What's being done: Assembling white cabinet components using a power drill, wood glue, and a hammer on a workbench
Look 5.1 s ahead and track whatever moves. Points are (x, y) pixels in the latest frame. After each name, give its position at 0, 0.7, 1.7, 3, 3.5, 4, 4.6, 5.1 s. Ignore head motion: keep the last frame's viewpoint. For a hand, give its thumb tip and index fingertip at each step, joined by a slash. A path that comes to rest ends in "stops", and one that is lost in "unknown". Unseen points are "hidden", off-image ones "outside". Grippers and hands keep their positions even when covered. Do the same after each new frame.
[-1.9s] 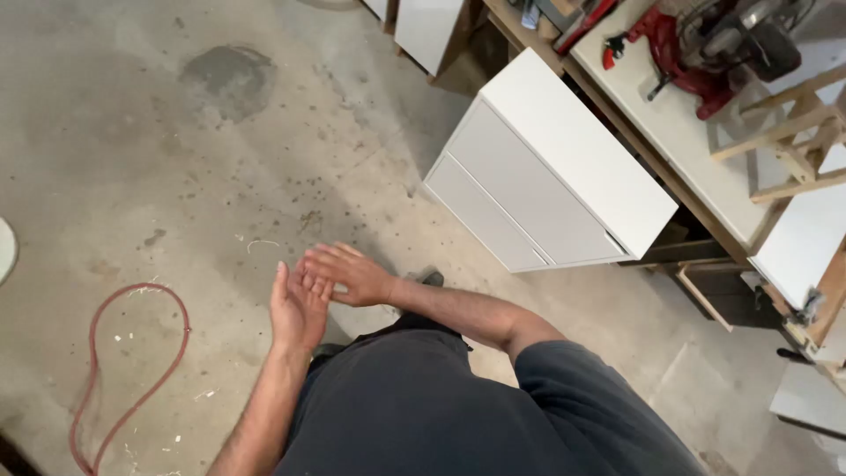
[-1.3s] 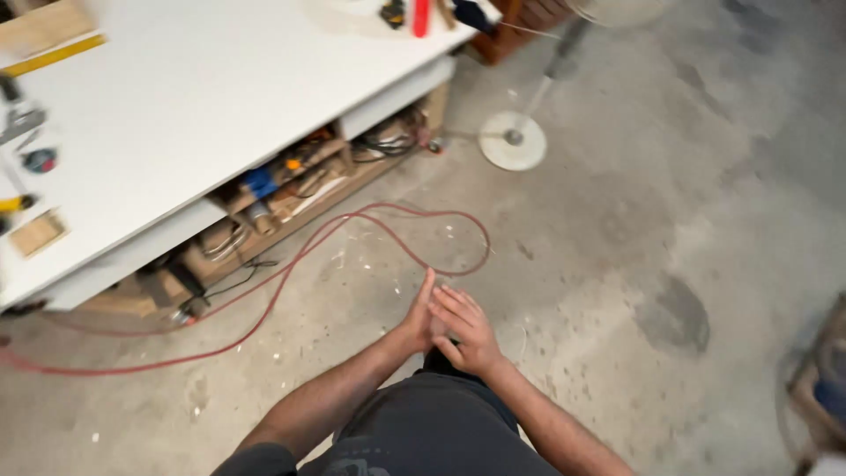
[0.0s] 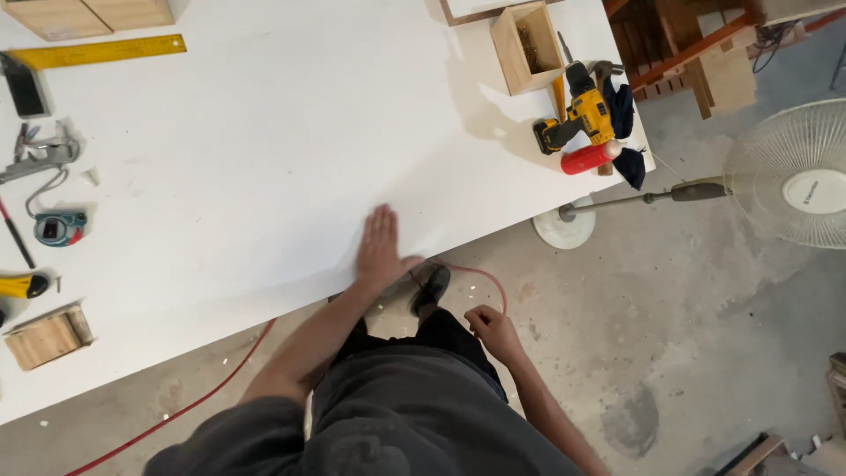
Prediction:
yellow and black cordless drill: (582, 116) (582, 116) (442, 210) (260, 254) (325, 260) (300, 252) (241, 277) (249, 283)
short steel drill bit: (564, 46) (564, 46) (367, 147) (104, 234) (18, 199) outside stops
long red and black screwdriver bit: (15, 231) (15, 231) (15, 231) (15, 231) outside outside outside outside
left hand: (428, 260)/(394, 214) (495, 202)/(506, 200) (459, 196)/(434, 151) (115, 236)/(139, 229) (18, 223)/(23, 222) outside/(8, 206) outside outside
right hand: (466, 313)/(466, 321) (504, 204)/(499, 194) (473, 205)/(453, 187) (237, 251)/(205, 235) (286, 273)/(273, 262) (242, 278)/(245, 255) (195, 290)/(190, 262) (184, 302)/(172, 273)

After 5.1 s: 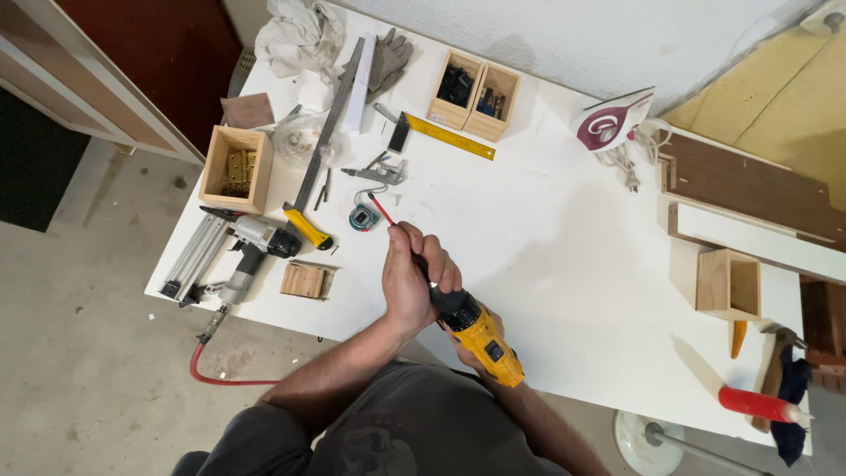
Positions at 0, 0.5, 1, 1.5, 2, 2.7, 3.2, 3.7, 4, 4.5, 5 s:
yellow and black cordless drill: (480, 338) (483, 334) (546, 381) (698, 456) (754, 474) (747, 427) (761, 411) outside outside (783, 342) (797, 344)
long red and black screwdriver bit: (395, 227) (413, 228) (548, 295) (656, 350) (776, 419) (751, 396) (759, 383) outside outside (799, 281) (812, 280)
left hand: (386, 230)/(415, 246) (403, 241)/(438, 230) (479, 365)/(482, 347) (647, 390)/(653, 392) outside/(841, 450) (824, 438)/outside outside outside (733, 372)/(730, 361) (725, 388)/(712, 382) (711, 400)/(705, 401)
right hand: (443, 325)/(449, 302) (453, 331)/(453, 304) (538, 355)/(534, 344) (655, 441)/(657, 433) (736, 460)/(721, 456) (739, 432)/(714, 425) (747, 420)/(726, 413) outside (794, 352)/(797, 351) (741, 339)/(750, 334) (813, 436)/(801, 431)

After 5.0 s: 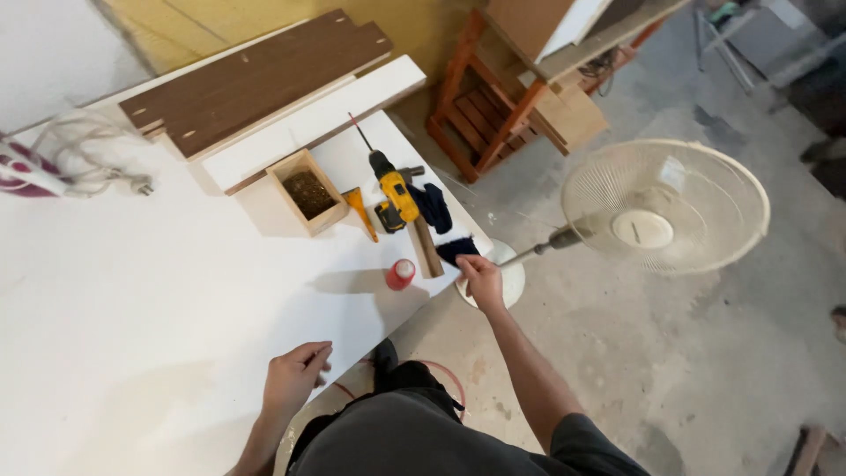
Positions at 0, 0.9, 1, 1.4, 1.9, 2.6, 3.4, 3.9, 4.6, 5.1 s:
left hand: (327, 351)/(333, 349) (482, 443)/(509, 450) (507, 456)/(544, 465) outside (464, 441)/(462, 448) (583, 383)/(567, 389) outside/(840, 208) outside/(842, 75) outside outside
right hand: (460, 260)/(456, 260) outside outside (615, 468)/(559, 437) (555, 462)/(544, 459) (703, 417)/(691, 425) outside outside outside outside

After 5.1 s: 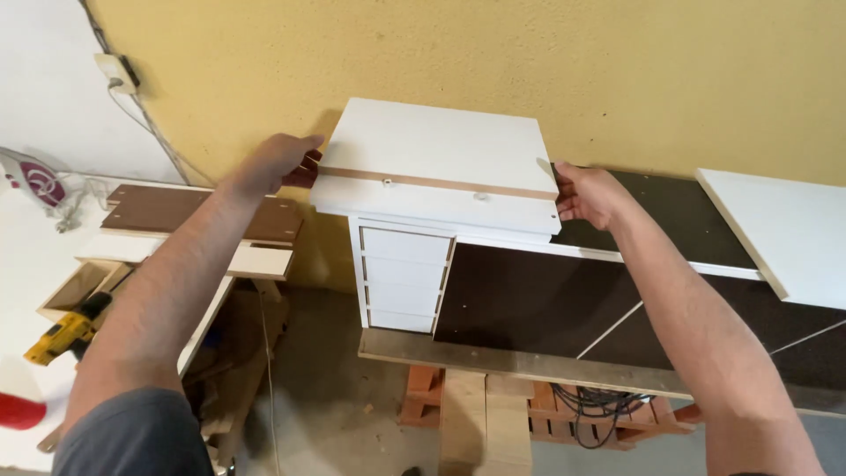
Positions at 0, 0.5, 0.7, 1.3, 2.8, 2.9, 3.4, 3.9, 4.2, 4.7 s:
white cabinet panel: (439, 148) (443, 145) (441, 146) (443, 137) hidden hidden hidden hidden hidden outside
white cabinet panel: (434, 205) (438, 205) (435, 204) (436, 196) hidden hidden hidden hidden hidden outside
left hand: (325, 139)/(321, 159) (345, 133)/(335, 155) (342, 129)/(337, 148) (353, 122)/(349, 131) unknown
right hand: (554, 161)/(548, 182) (547, 164)/(552, 181) (548, 167)/(554, 185) (555, 164)/(554, 174) outside outside outside outside outside outside

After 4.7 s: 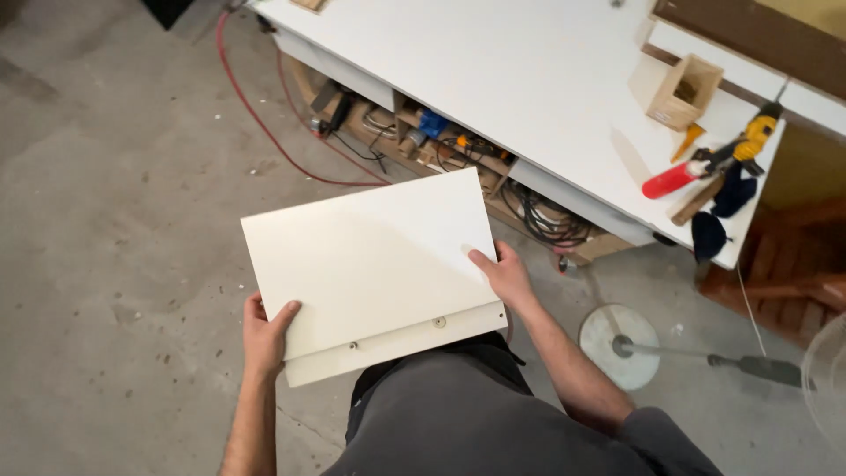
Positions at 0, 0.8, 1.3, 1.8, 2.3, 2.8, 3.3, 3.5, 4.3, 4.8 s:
white cabinet panel: (370, 262) (492, 87) (530, 84) (536, 89) (534, 84) (547, 66) (623, 97) (650, 101) (539, 0) outside
white cabinet panel: (397, 342) (475, 110) (509, 104) stops
left hand: (297, 305)/(273, 296) (441, 65)/(418, 66) (486, 64)/(465, 67) (494, 64)/(469, 66) (495, 62)/(472, 67) (502, 35)/(480, 40) (462, 70)/(469, 52) (482, 32)/(480, 9) (320, 134)/(307, 142) outside
right hand: (470, 254)/(479, 248) (554, 107)/(561, 121) (575, 105)/(586, 122) (576, 119)/(590, 137) (577, 116)/(590, 134) (593, 104)/(604, 119) (627, 135)/(602, 156) (622, 141)/(606, 148) (576, 25)/(565, 75) outside

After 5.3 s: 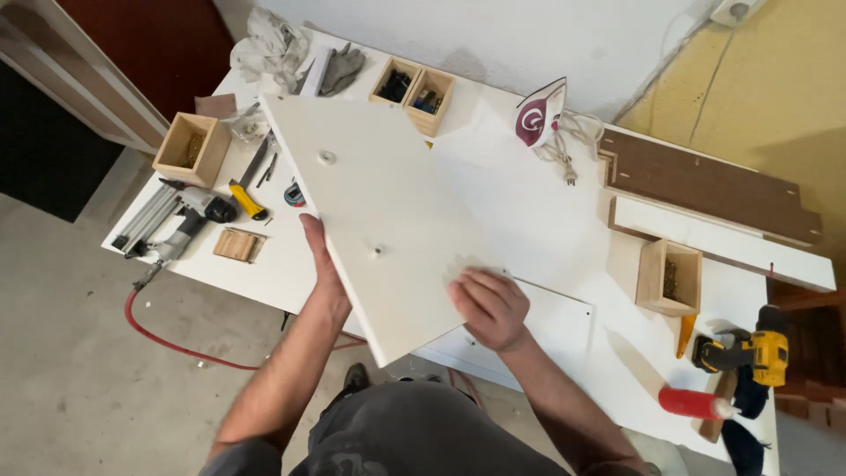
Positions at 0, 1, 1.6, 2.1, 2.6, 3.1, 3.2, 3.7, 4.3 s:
white cabinet panel: (383, 225) (347, 210) (449, 217) (587, 346) (610, 336) (614, 342) (628, 343) (600, 318) (559, 317)
white cabinet panel: (535, 333) (535, 333) (535, 333) (535, 333) (492, 320) (495, 319) (488, 317) (344, 257) (267, 249)
left hand: (314, 211)/(367, 193) (322, 193)/(333, 177) (332, 203)/(344, 208) (418, 329)/(412, 320) (443, 300)/(433, 297) (442, 274)/(440, 297) (431, 271)/(436, 300) (277, 287)/(289, 291) (270, 298)/(300, 277)
right hand: (454, 295)/(455, 287) (343, 207)/(341, 145) (513, 229)/(542, 247) (608, 370)/(587, 385) (596, 371)/(574, 353) (597, 373)/(573, 356) (606, 364)/(587, 370) (636, 360)/(611, 368) (605, 347)/(593, 368)

